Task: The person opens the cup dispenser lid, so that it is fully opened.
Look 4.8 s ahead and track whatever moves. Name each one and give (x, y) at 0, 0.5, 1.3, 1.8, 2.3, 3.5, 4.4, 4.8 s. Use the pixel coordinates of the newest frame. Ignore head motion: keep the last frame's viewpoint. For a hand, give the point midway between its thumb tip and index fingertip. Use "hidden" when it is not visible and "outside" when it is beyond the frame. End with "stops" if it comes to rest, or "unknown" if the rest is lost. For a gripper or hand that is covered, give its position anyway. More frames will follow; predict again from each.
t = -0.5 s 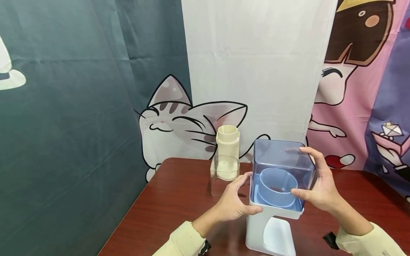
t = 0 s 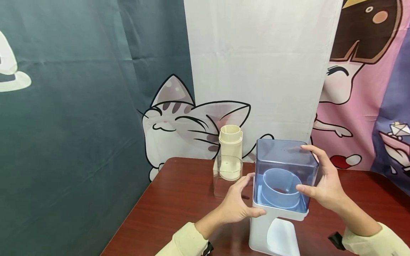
translucent blue dispenser lid: (285, 174) (285, 172) (309, 162) (335, 166) (336, 182) (336, 188) (320, 199) (314, 203)
white-blue cup dispenser base: (277, 215) (277, 215) (276, 214) (273, 210) (270, 207) (273, 194) (271, 186) (269, 184)
left hand: (262, 193) (263, 192) (260, 190) (258, 188) (255, 186) (262, 177) (261, 175) (262, 173)
right hand: (299, 168) (301, 168) (329, 157) (356, 163) (361, 183) (362, 189) unknown

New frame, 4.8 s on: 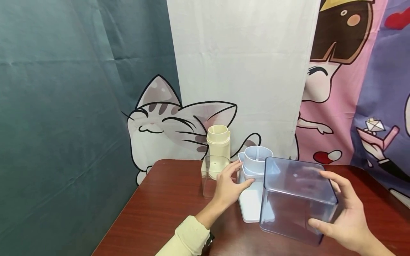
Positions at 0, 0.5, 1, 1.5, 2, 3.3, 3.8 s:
translucent blue dispenser lid: (297, 198) (286, 199) (278, 203) (274, 202) (272, 200) (266, 192) (260, 187)
white-blue cup dispenser base: (256, 182) (255, 176) (256, 169) (256, 164) (254, 159) (252, 153) (251, 152)
left hand: (249, 172) (246, 165) (247, 160) (248, 154) (247, 149) (244, 141) (242, 141)
right hand: (316, 198) (302, 196) (295, 198) (289, 197) (286, 196) (276, 186) (268, 181)

